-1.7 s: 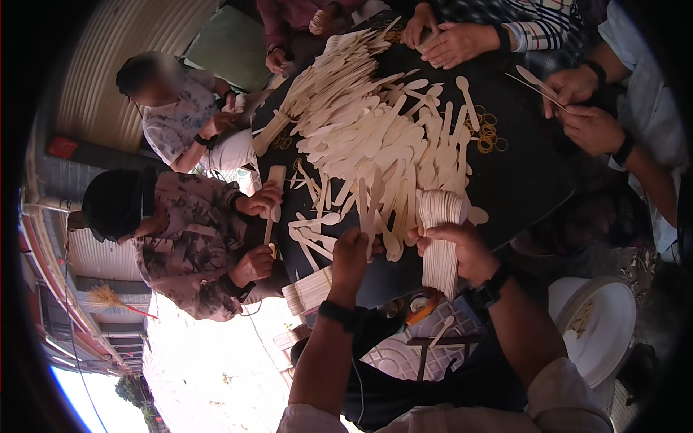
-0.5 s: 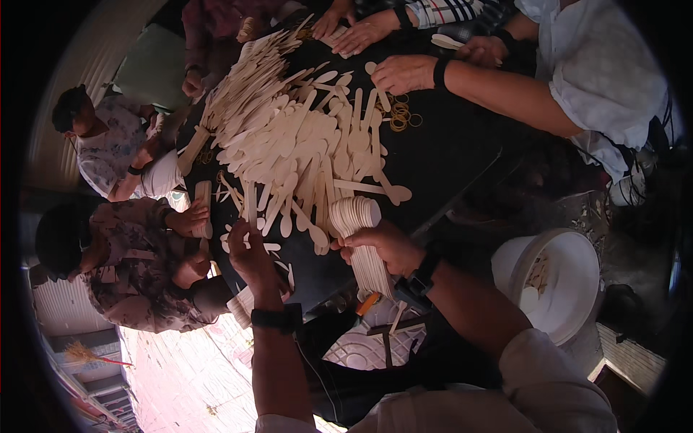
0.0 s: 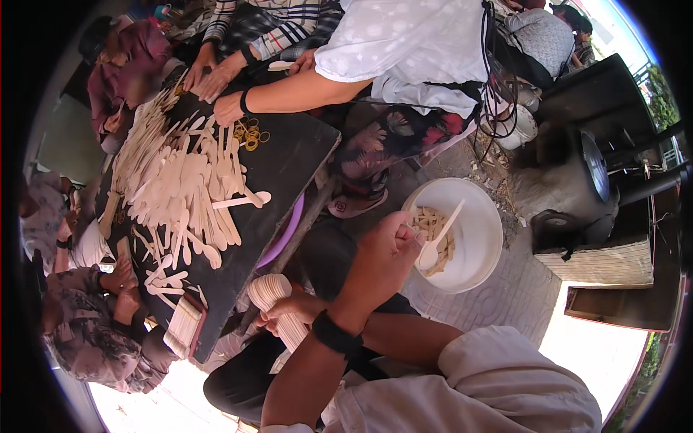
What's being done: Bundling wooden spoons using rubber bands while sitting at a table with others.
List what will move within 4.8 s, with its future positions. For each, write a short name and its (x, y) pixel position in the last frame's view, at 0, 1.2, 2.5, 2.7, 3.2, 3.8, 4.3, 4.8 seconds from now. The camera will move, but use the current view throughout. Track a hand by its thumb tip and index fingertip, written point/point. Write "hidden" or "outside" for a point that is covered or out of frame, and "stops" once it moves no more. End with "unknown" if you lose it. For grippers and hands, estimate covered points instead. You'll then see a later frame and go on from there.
thick stack of wooden spoons: (281, 312) (235, 203) (235, 196) (234, 196) (232, 201) (224, 252) (256, 274) (283, 318)
few loose wooden spoons: hidden hidden (192, 227) (181, 229) (151, 255) (166, 259) (164, 304) (234, 360)
left hand: (419, 241)/(414, 222) (208, 255)/(201, 255) (197, 240)/(192, 237) (188, 242)/(186, 243) (159, 250)/(162, 252) (181, 253)/(184, 259) (177, 295)/(173, 287) (253, 348)/(249, 345)
right hand: (269, 314)/(265, 318) (230, 196)/(219, 199) (230, 188)/(221, 192) (230, 189)/(220, 192) (227, 195)/(218, 198) (218, 263)/(206, 253) (249, 276)/(235, 270) (280, 311)/(252, 297)

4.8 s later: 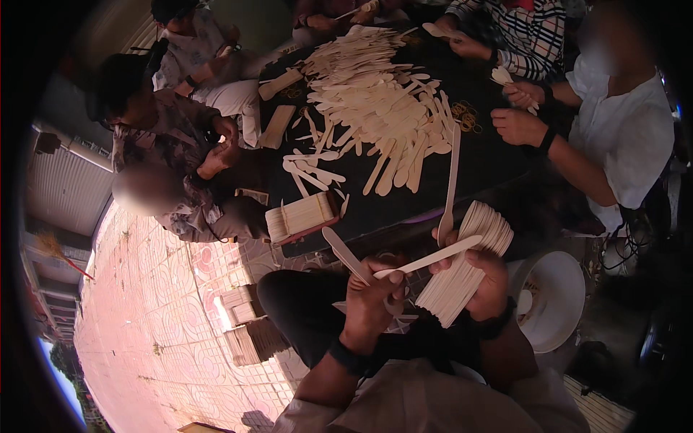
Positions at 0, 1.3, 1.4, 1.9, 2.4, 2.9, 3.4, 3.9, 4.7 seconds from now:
thick stack of wooden spoons: (466, 263) (448, 311) (430, 314) (425, 308) (400, 386) (393, 357) (417, 363) (418, 370) (417, 333)
few loose wooden spoons: (366, 273) (367, 314) (365, 315) (370, 318) (371, 319) hidden hidden hidden hidden
left hand: (399, 274)/(396, 269) (381, 318)/(399, 329) (378, 315)/(395, 322) (389, 323)/(400, 325) (382, 320)/(404, 330) (409, 370)/(420, 349) (397, 376)/(410, 368) (389, 378)/(396, 367) (388, 338)/(390, 318)
right hand: (474, 255)/(446, 232) (443, 316)/(424, 298) (426, 321)/(411, 302) (419, 321)/(405, 302) (400, 393)/(380, 371) (403, 372)/(379, 334) (425, 374)/(416, 352) (418, 384)/(418, 365) (416, 346)/(406, 326)

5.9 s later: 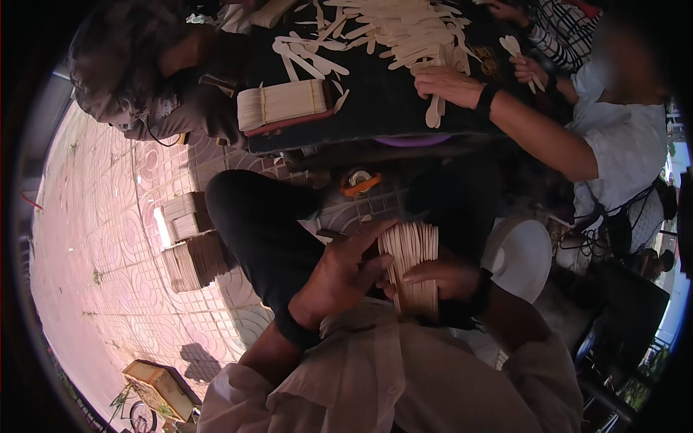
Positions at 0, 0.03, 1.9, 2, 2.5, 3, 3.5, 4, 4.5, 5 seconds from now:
thick stack of wooden spoons: (413, 268) (413, 266) (471, 193) (468, 197) (463, 201) (456, 199) (454, 193) stops
small bunch of wooden spoons: hidden hidden hidden hidden (377, 33) (364, 26) (358, 48) (391, 107) stops
left hand: (387, 263)/(397, 222) (388, 260)/(397, 218) (397, 60)/(398, 45) (400, 49)/(398, 27) (375, 49)/(373, 40) (340, 22)/(337, 22) (333, 43)/(332, 40) (368, 114)/(370, 91) (384, 121)/(385, 118) (404, 126)/(406, 113)
right hand: (412, 276)/(386, 256) (413, 275)/(388, 254) (480, 191)/(455, 174) (475, 197)/(447, 180) (471, 199)/(435, 181) (462, 197)/(436, 184) (460, 188)/(436, 166) stops

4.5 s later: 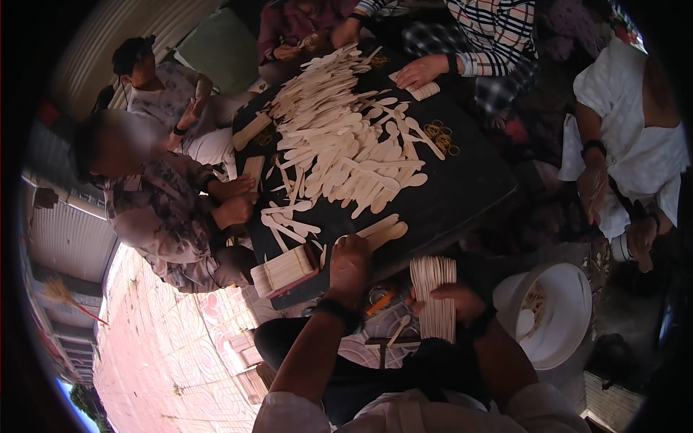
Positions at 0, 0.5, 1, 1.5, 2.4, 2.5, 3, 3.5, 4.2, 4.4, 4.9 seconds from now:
thick stack of wooden spoons: (435, 298) (436, 298) (442, 295) (442, 296) (439, 297) (441, 299) (440, 301) (439, 302) (402, 350) (396, 376) (413, 388)
small bunch of wooden spoons: (371, 236) (369, 236) (369, 237) (371, 232) (373, 236) (373, 240) (372, 229) (369, 221) (402, 376) hidden hidden
left hand: (367, 252)/(367, 249) (383, 251)/(380, 239) (393, 271)/(387, 260) (385, 267)/(372, 262) (379, 273)/(375, 261) (381, 272)/(378, 258) (358, 239)/(357, 230) (355, 232)/(352, 225) (415, 382)/(421, 372) (410, 403)/(418, 392) (387, 406)/(396, 395)
right hand: (438, 293)/(414, 281) (438, 293)/(417, 283) (444, 289)/(423, 288) (443, 289)/(423, 282) (441, 293)/(420, 284) (442, 291)/(422, 283) (443, 296)/(419, 289) (442, 299)/(418, 288) (404, 359)/(389, 335) (412, 387)/(397, 371) (421, 403)/(414, 389)

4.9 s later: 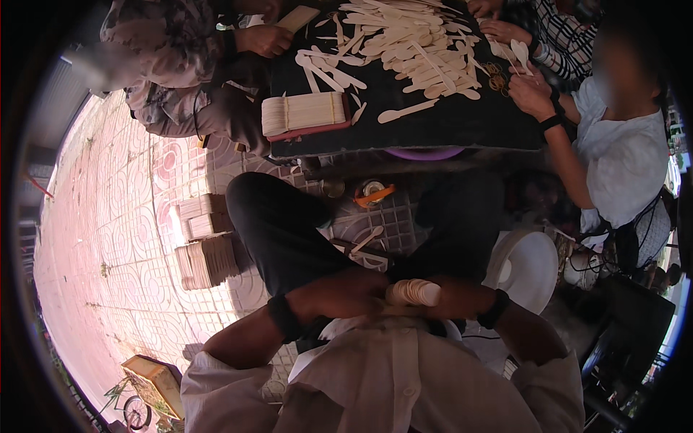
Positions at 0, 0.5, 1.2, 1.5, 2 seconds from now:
thick stack of wooden spoons: (413, 294) (413, 285) (416, 286) (412, 285) (428, 289)
left hand: (382, 310)/(391, 299) (392, 287)/(388, 276) (383, 285)/(388, 275) (394, 293)/(397, 273) (411, 299)/(411, 254)
right hand: (417, 315)/(407, 298) (414, 307)/(404, 288) (423, 305)/(411, 283) (424, 309)/(407, 286) (433, 307)/(410, 296)

